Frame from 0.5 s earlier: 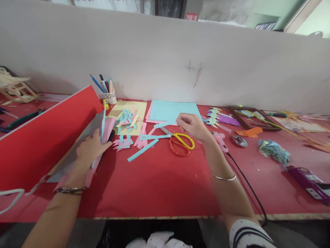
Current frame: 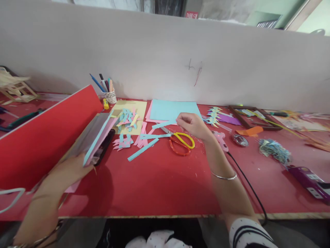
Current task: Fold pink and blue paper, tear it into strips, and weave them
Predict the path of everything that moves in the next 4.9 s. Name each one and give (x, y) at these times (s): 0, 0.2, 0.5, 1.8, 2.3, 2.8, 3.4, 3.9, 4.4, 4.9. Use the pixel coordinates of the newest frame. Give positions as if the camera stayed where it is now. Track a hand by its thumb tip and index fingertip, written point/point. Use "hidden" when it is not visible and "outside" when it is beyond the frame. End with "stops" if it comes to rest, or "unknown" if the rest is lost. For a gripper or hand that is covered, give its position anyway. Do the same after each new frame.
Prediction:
folded blue paper strip: (164, 124) (165, 124) (163, 124) hidden hidden (141, 154) (136, 155) (137, 150) (139, 156) (149, 156)
folded blue paper strip: (143, 149) (143, 149) (143, 149) hidden (139, 159) (146, 146) (142, 148) (146, 145) (136, 159) (143, 161)
folded pink paper strip: (150, 133) (150, 133) (150, 133) (150, 133) (150, 133) (144, 130) (141, 129) (150, 109) (181, 149) (182, 157)

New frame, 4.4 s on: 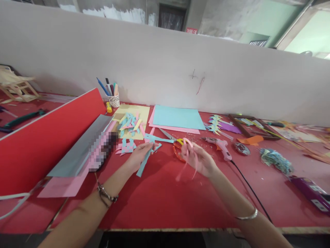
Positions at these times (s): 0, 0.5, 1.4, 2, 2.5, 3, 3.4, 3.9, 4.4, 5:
folded blue paper strip: (144, 162) (153, 162) (161, 167) (164, 147) (168, 142) (167, 140) (178, 157) (175, 155) (179, 150) (171, 158)
folded blue paper strip: (141, 165) (148, 168) (157, 169) (170, 150) (163, 151) (155, 153) (149, 154) stops
folded pink paper strip: (188, 156) (188, 164) (191, 162) (192, 162) (192, 161) (190, 158) (187, 158) (184, 159) (184, 168) (184, 166)
left hand: (154, 143)/(155, 146) (153, 149)/(160, 147) (156, 146)/(160, 146) (158, 151)/(162, 146) (160, 155)/(165, 152) (158, 156)/(168, 155) (162, 165)/(174, 170) (162, 164)/(172, 167) (165, 166)/(175, 166) (168, 166)/(175, 159)
right hand: (192, 147)/(191, 152) (191, 156)/(186, 159) (193, 155)/(193, 160) (194, 155)/(194, 159) (194, 154)/(192, 157) (194, 148)/(193, 153) (194, 148)/(192, 150) (191, 152)/(194, 159) (181, 160)/(187, 164) (179, 157)/(177, 154)

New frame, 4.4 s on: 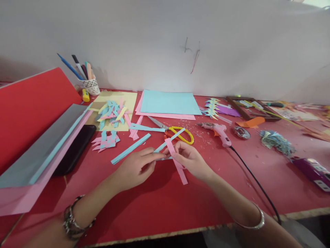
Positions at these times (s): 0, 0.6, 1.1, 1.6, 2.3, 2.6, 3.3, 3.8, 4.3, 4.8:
folded blue paper strip: (170, 140) (160, 150) (169, 143) (172, 145) (169, 144) (174, 145) (172, 142) (169, 141) (167, 145) (168, 146)
folded pink paper strip: (176, 161) (178, 158) (182, 153) (182, 158) (176, 166) (179, 160) (178, 161) (168, 156) (166, 156) (164, 160)
left hand: (152, 161)/(166, 159) (156, 161)/(165, 151) (154, 154)/(157, 158) (154, 151)/(158, 161) (153, 151)/(156, 158) (160, 157)/(164, 164) (158, 154)/(162, 162) (158, 155)/(165, 155) (157, 156)/(163, 146) (158, 156)/(163, 145)
right hand: (171, 152)/(180, 156) (171, 148)/(169, 145) (177, 143)/(177, 146) (176, 144)/(176, 154) (169, 152)/(165, 160) (173, 148)/(171, 161) (172, 149)/(169, 163) (166, 158)/(168, 171) (166, 160)/(169, 174) (165, 164)/(170, 177)

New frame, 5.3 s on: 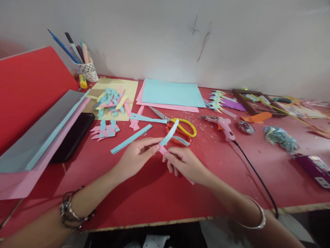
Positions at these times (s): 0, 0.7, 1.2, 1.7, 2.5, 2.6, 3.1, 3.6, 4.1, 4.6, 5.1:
folded blue paper strip: (170, 134) (173, 137) (192, 137) (187, 145) (149, 179) (141, 177) (139, 176) (168, 174) (173, 125) (174, 130) (169, 163)
folded pink paper strip: (167, 154) (176, 168) (179, 178) (181, 179) (172, 155) (173, 157) (170, 155) (167, 157) (165, 159) (168, 173) (161, 195)
left hand: (160, 146)/(164, 141) (161, 147)/(165, 137) (162, 152)/(163, 154) (161, 151)/(165, 155) (155, 144)/(157, 143) (154, 142)/(156, 143) (151, 141)/(153, 141) (153, 144)/(156, 141) (157, 143)/(155, 149) (160, 155)/(159, 161) (160, 173)/(160, 175)
right hand: (165, 155)/(166, 164) (165, 156)/(164, 162) (167, 151)/(164, 154) (165, 160)/(162, 165) (167, 131)/(161, 132) (161, 127)/(155, 125) (152, 124)/(147, 120) (156, 147)/(148, 143) (156, 138)/(147, 141) (171, 124)/(165, 134) (162, 127)/(154, 123)

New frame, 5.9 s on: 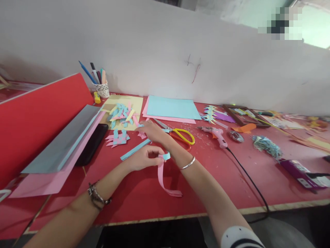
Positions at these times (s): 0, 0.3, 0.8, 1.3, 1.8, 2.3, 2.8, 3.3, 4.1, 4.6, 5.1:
folded blue paper strip: (167, 156) (167, 155) (168, 153) (167, 151) (168, 148) (163, 138) (167, 145) (171, 147) (171, 153) stops
folded blue paper strip: hidden hidden (143, 129) (154, 130) stops
folded pink paper strip: (162, 183) (162, 181) (163, 180) (167, 179) (168, 182) (166, 162) (166, 171) (168, 175) (167, 187) (167, 185) (167, 189)
folded pink paper strip: hidden hidden hidden (147, 130) (152, 120) (196, 125) (180, 161) (181, 160) (185, 164) (187, 152) (223, 129)
left hand: (164, 161)/(162, 163) (164, 158)/(162, 162) (165, 157)/(163, 162) (166, 156)/(163, 161) (166, 153)/(160, 159) (160, 142)/(162, 134) (164, 147)/(166, 141) (165, 150)/(167, 145) (166, 159)/(169, 159) (164, 158)/(165, 162) (165, 160)/(165, 165)
right hand: (147, 129)/(136, 130) (145, 128)/(141, 132) (148, 126)/(142, 127) (144, 127)/(145, 126) (150, 114)/(151, 114) (200, 111)/(199, 115) (181, 149)/(184, 154) (180, 148)/(185, 154) (182, 154)/(189, 160) (188, 142)/(192, 147) (230, 129)/(223, 133)

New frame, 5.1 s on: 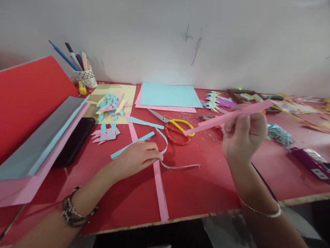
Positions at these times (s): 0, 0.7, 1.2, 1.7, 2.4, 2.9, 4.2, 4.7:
stack of blue and pink paper sheets: (42, 147) (42, 147) (42, 147) (42, 147) (42, 147) (42, 136) (24, 145) (24, 145)
black smartphone: (75, 142) (75, 142) (75, 142) (75, 142) (75, 142) (73, 138) (63, 143) (63, 143)
folded blue paper strip: (165, 149) (164, 151) (164, 153) (169, 149) (163, 139) (164, 139) (163, 135) (164, 136)
folded pink paper strip: (160, 190) (160, 191) (161, 195) (161, 191) (159, 195) (160, 191) (157, 189) (142, 187)
folded pink paper strip: (229, 117) (192, 137) (190, 149) (177, 139) (169, 156) (170, 154) (168, 152) (167, 150)
left hand: (158, 157)/(160, 162) (157, 157)/(161, 162) (158, 160)/(163, 164) (160, 158)/(167, 149) (154, 156)/(159, 142) (86, 129)/(65, 117) (168, 157)/(171, 152) (165, 151)/(169, 149)
right hand: (240, 116)/(230, 123) (208, 140)/(210, 150) (193, 143)/(195, 151) (182, 144)/(181, 143) (167, 158)/(170, 162) (169, 156)/(167, 160) (168, 152)/(166, 158) (167, 151)/(166, 157)

